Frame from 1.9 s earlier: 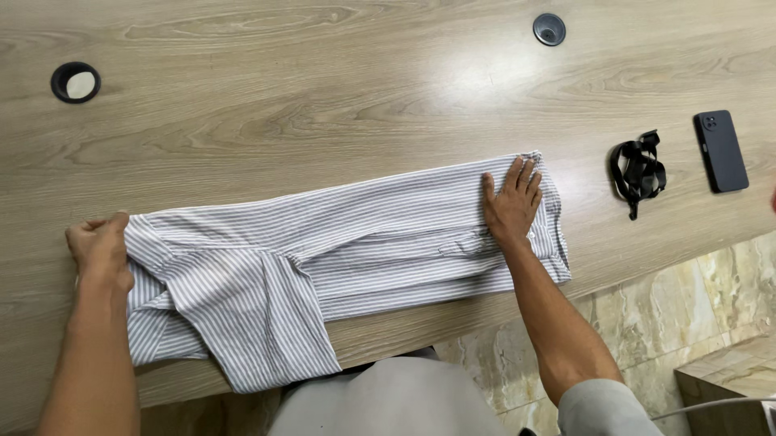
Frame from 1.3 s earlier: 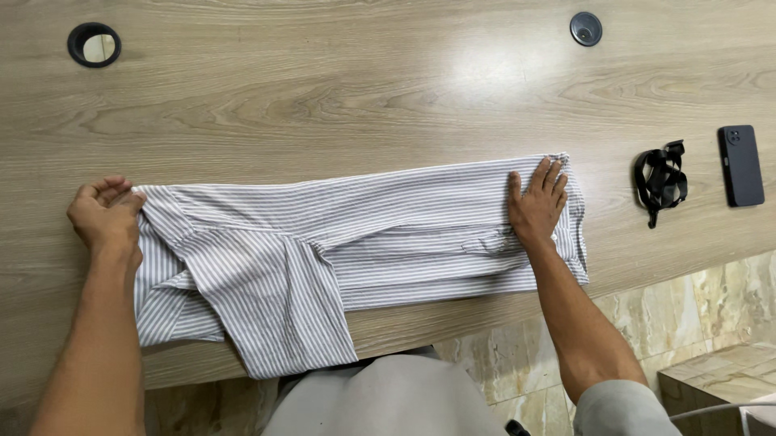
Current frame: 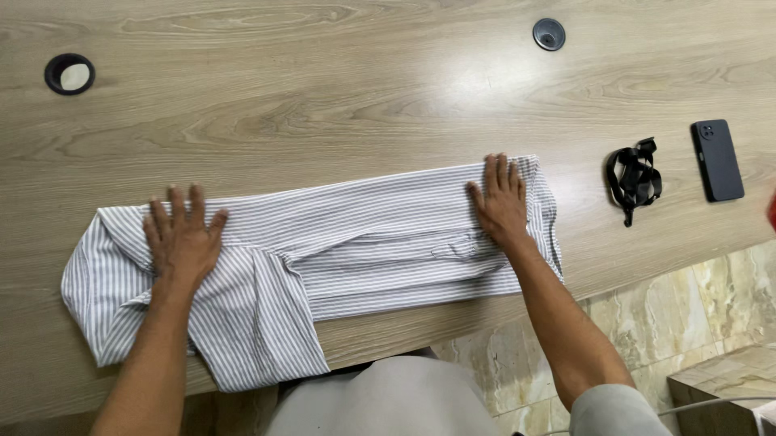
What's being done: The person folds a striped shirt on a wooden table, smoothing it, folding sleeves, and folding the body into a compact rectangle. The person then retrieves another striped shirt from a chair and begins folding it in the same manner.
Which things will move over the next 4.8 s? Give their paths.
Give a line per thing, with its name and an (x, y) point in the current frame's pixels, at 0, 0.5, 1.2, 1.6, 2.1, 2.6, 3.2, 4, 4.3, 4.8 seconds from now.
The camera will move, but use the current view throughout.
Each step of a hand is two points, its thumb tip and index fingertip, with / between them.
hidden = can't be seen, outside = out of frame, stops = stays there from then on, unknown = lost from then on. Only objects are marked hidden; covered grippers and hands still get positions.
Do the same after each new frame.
grey and white striped shirt: (315, 254) (317, 256) (322, 250) (324, 257) (323, 273) (341, 251) (333, 267) (340, 291) (348, 297) (346, 305)
left hand: (226, 212)/(193, 184) (163, 206)/(121, 187) (358, 227)/(346, 193) (357, 226)/(344, 192) (299, 298)/(296, 284) (284, 358)/(256, 334) (295, 373)/(284, 352) outside/(328, 400) outside/(340, 423) outside
right hand: (471, 182)/(494, 154) (508, 170)/(543, 158) (460, 187)/(479, 158) (507, 176)/(531, 154) (428, 226)/(427, 220) (342, 335)/(356, 312) (350, 352)/(354, 336) (353, 409)/(343, 373) (365, 426)/(355, 389) outside/(367, 430)

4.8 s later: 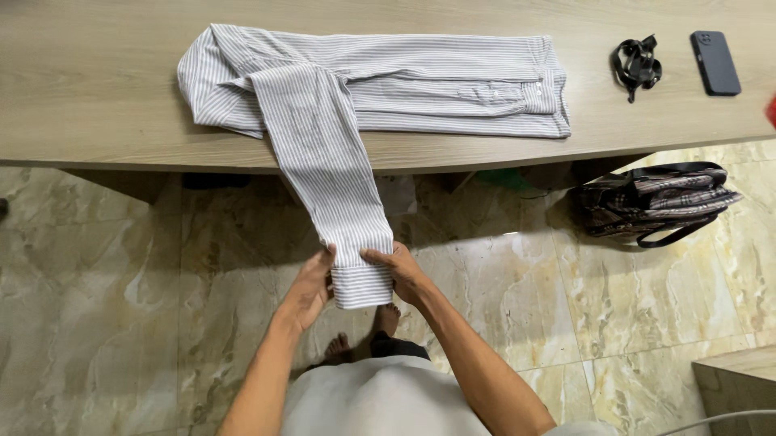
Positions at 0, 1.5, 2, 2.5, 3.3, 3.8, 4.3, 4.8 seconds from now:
grey and white striped shirt: (358, 94) (375, 112) (390, 55) (365, 54) (366, 95) (362, 88) stops
left hand: (329, 246)/(347, 249) (363, 196)/(354, 179) (311, 109)/(315, 100) (276, 62)/(278, 63) (270, 63)/(259, 67) (350, 81)/(349, 59) (324, 97)/(317, 67) (251, 60)/(240, 44)
right hand: (366, 252)/(365, 252) (439, 156)/(431, 135) outside outside (572, 77)/(575, 74) (476, 74)/(488, 55) (441, 91)/(449, 65) (447, 90)/(456, 68)

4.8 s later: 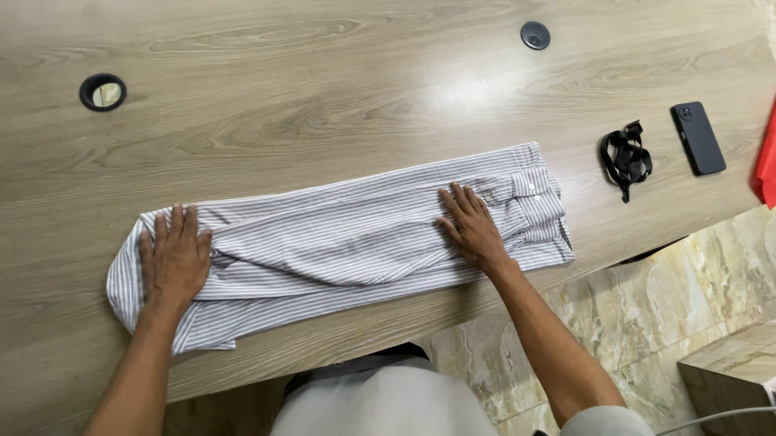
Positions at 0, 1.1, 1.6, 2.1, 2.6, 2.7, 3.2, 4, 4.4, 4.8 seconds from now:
grey and white striped shirt: (342, 245) (352, 248) (348, 249) (349, 250) (332, 252) (330, 252) (327, 256) (322, 255) (311, 257) (318, 256)
left hand: (210, 231)/(190, 207) (379, 242)/(364, 208) (409, 266)/(405, 228) (411, 265)/(408, 228) (411, 265)/(407, 228) (411, 265)/(407, 228) (410, 265)/(404, 228) (406, 266)/(401, 230) (407, 254)/(397, 223) (463, 258)/(465, 235)
right hand: (439, 221)/(444, 189) (480, 208)/(484, 180) (527, 188)/(557, 184) (533, 197)/(556, 179) (460, 239)/(470, 200) (453, 250)/(465, 213) (452, 233)/(470, 195) (439, 222)/(450, 186) (468, 204)/(480, 176) (500, 195)/(499, 198)

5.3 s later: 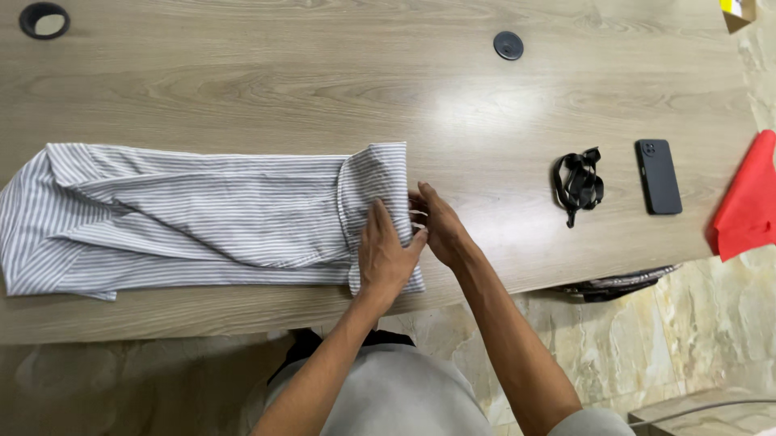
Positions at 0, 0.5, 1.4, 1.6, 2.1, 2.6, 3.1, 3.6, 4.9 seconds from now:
grey and white striped shirt: (224, 220) (226, 212) (346, 202) (350, 203) (346, 206) (344, 208) stops
left hand: (427, 234)/(374, 200) (375, 209)/(379, 208) (279, 186)/(285, 181) (289, 183)/(294, 184) (317, 184)/(302, 149) (332, 185)/(309, 149) (332, 187)/(312, 151) (349, 235)/(335, 196) (327, 220)/(303, 193)
right hand: (424, 183)/(401, 198) (427, 182)/(407, 183) (448, 194)/(444, 189) (432, 198)/(436, 188) (417, 187)/(435, 166) (387, 179)/(400, 151) (385, 182)/(400, 154) (365, 227)/(379, 191) (441, 202)/(418, 210)

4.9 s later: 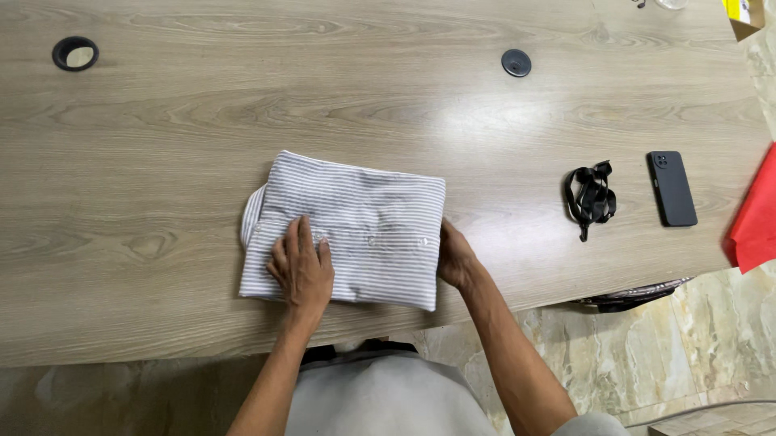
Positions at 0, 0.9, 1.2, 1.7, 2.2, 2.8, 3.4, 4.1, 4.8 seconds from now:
grey and white striped shirt: (343, 233) (343, 258) (359, 228) (328, 251) (335, 263) (332, 259) (171, 353) outside outside
left hand: (329, 244)/(306, 217) (344, 229)/(316, 209) (332, 229)/(347, 208) (282, 239)/(319, 227) (291, 232)/(296, 237) (281, 259)/(279, 246) (94, 402)/(93, 373) outside outside
right hand: (442, 220)/(419, 229) (365, 246)/(343, 241) (339, 226)/(352, 188) (341, 254)/(330, 239) (397, 236)/(405, 246) (371, 224)/(389, 232) (197, 300)/(209, 301) outside outside

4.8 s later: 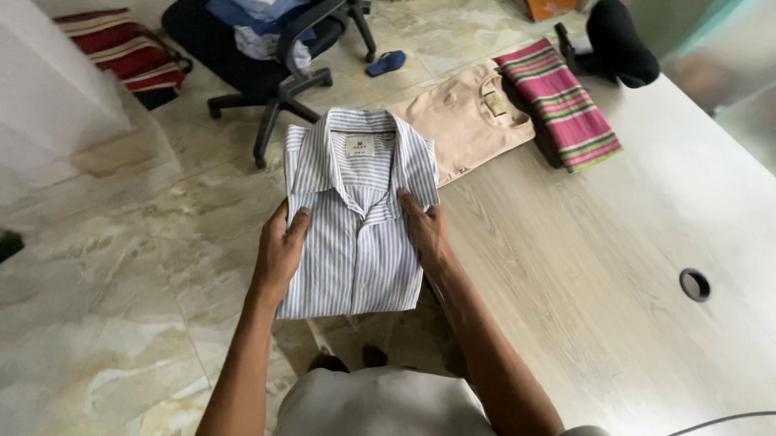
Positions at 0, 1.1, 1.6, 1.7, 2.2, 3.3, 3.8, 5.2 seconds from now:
grey and white striped shirt: (356, 218) (458, 106) (466, 103) (462, 100) (458, 103) (456, 106) (444, 98) (444, 98)
left hand: (305, 210)/(303, 189) (429, 92)/(436, 91) (424, 98)/(420, 100) (424, 94)/(420, 91) (411, 101)/(409, 102) (440, 139)/(450, 114) (434, 140)/(444, 117) (449, 251)/(468, 256)
right hand: (403, 193)/(400, 214) (491, 147)/(493, 163) (464, 150)/(468, 163) (465, 147)/(469, 163) (454, 162)/(471, 176) (452, 150)/(481, 161) (436, 153)/(462, 163) (469, 280)/(473, 279)

